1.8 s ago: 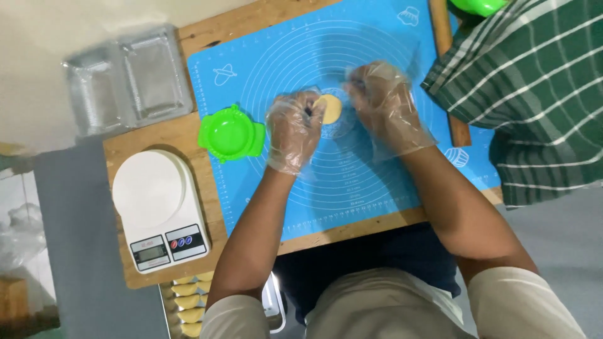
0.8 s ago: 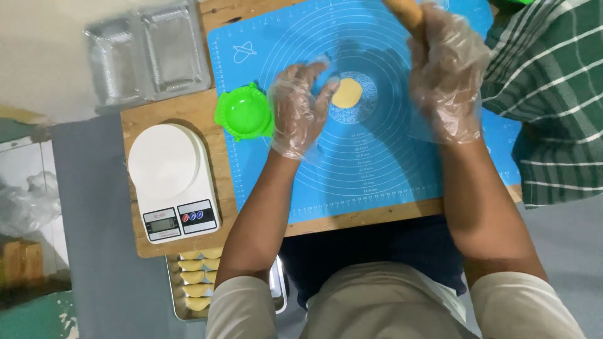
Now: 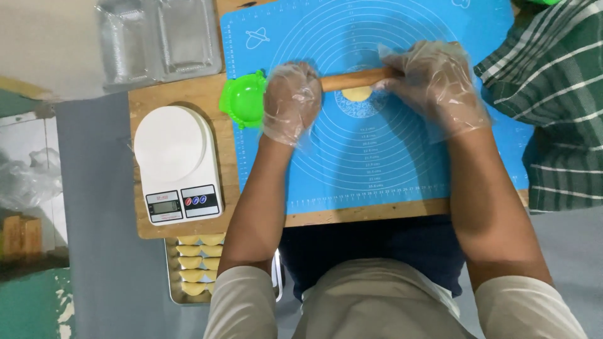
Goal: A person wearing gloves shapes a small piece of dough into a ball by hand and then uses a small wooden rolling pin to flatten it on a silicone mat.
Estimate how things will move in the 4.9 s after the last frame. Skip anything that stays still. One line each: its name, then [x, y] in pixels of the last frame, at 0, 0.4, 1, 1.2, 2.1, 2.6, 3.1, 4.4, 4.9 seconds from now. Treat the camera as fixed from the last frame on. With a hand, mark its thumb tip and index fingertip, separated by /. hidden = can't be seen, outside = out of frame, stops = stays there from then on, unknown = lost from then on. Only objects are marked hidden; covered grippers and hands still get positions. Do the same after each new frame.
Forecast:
wooden rolling pin: [363, 78] [360, 79] [370, 90] [370, 96] [366, 74] [365, 78] [371, 85] [368, 79] [366, 77]
left hand: [308, 76]/[306, 78] [309, 81]/[314, 76] [334, 93]/[323, 62] [335, 103]/[321, 73] [334, 63]/[310, 37] [343, 76]/[319, 37] [335, 95]/[331, 64] [337, 63]/[317, 33] [335, 60]/[319, 28]
right hand: [379, 82]/[386, 50] [382, 65]/[401, 36] [393, 87]/[407, 35] [398, 104]/[411, 52] [387, 47]/[404, 7] [388, 48]/[392, 10] [391, 84]/[402, 32] [394, 46]/[404, 11] [393, 47]/[401, 10]

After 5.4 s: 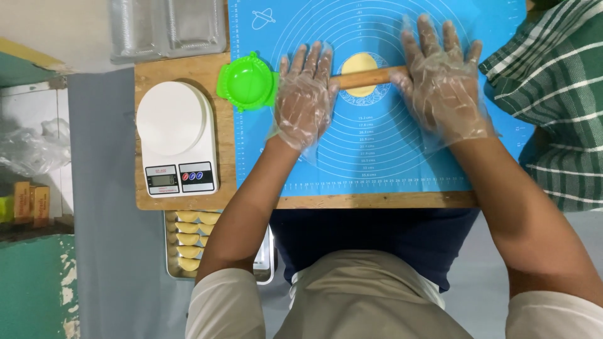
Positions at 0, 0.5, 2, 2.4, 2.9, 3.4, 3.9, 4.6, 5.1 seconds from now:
wooden rolling pin: [367, 78] [370, 93] [376, 55] [374, 69] [375, 89] [363, 89] [358, 64] [360, 66] [362, 68]
left hand: [336, 82]/[328, 47] [329, 103]/[330, 76] [345, 23]/outside [347, 65]/[332, 27] [331, 102]/[334, 76] [321, 103]/[317, 89] [317, 45]/[298, 20] [330, 48]/[316, 13] [337, 53]/[324, 20]
right hand: [393, 72]/[407, 24] [395, 111]/[407, 60] [403, 20]/outside [399, 49]/[409, 12] [402, 97]/[412, 48] [404, 86]/[406, 57] [391, 31]/outside [387, 55]/[388, 18] [385, 61]/[395, 16]

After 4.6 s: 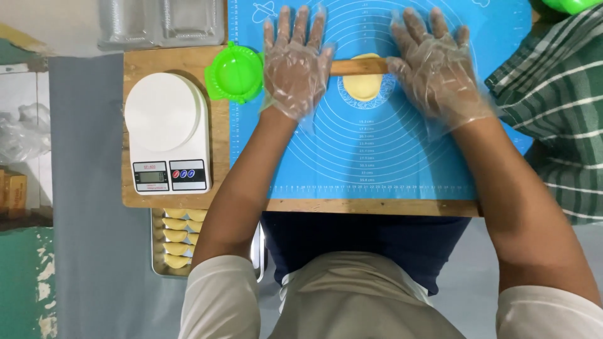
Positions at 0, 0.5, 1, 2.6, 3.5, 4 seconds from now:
wooden rolling pin: [363, 67] [365, 69] [371, 52] [366, 99] [362, 63] [361, 64]
left hand: [333, 46]/[320, 9] [340, 52]/[328, 16] [348, 43]/[333, 28] [324, 114]/[329, 96] [320, 29]/outside [324, 33]/outside
right hand: [391, 58]/[395, 19] [390, 64]/[402, 18] [398, 21]/outside [396, 130]/[405, 89] [394, 29]/outside [392, 42]/[402, 4]

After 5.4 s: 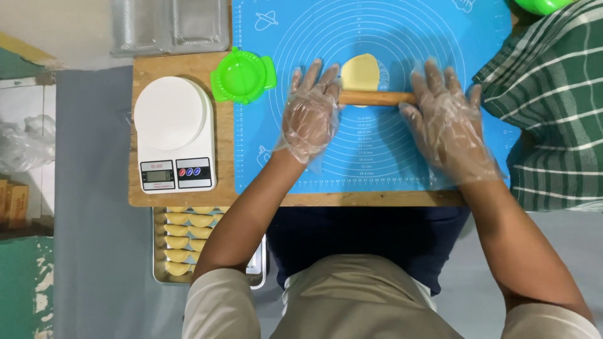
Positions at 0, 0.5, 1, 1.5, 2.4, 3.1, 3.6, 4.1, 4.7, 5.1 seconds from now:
wooden rolling pin: [375, 98] [377, 66] [374, 52] [378, 44] [376, 78] [373, 101] [371, 111] [365, 115] [371, 69] [372, 86]
left hand: [349, 102]/[346, 80] [348, 40]/[336, 11] [350, 10]/outside [352, 8]/outside [340, 97]/[343, 64] [338, 123]/[334, 90] [334, 131]/[333, 108] [310, 63]/[315, 57] [339, 54]/[326, 26] [337, 94]/[324, 59]
right hand: [405, 110]/[415, 75] [401, 33]/outside [403, 9]/outside [418, 9]/outside [400, 92]/[414, 49] [395, 146]/[412, 98] [396, 146]/[411, 108] [396, 121]/[397, 103] [405, 59]/[413, 32] [402, 101]/[418, 55]

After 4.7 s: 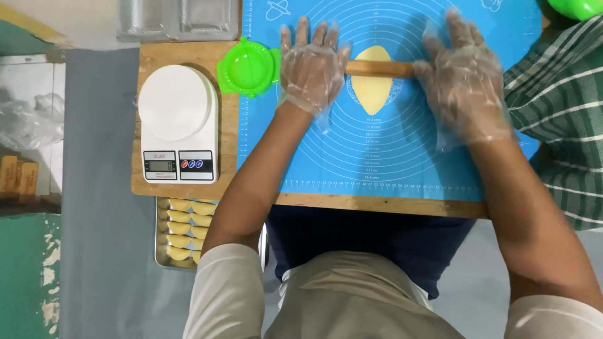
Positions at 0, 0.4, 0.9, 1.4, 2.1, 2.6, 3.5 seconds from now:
wooden rolling pin: [382, 69] [381, 87] [380, 105] [382, 95] [388, 52] [392, 54] [385, 111]
left hand: [348, 50]/[336, 19] [343, 93]/[332, 56] [332, 127]/[336, 96] [351, 92]/[333, 54] [351, 3]/outside outside [335, 138]/[341, 104]
right hand: [418, 61]/[429, 31] [411, 105]/[432, 56] [414, 143]/[430, 95] [420, 105]/[426, 67] [427, 17]/outside [431, 24]/outside [419, 128]/[424, 98]

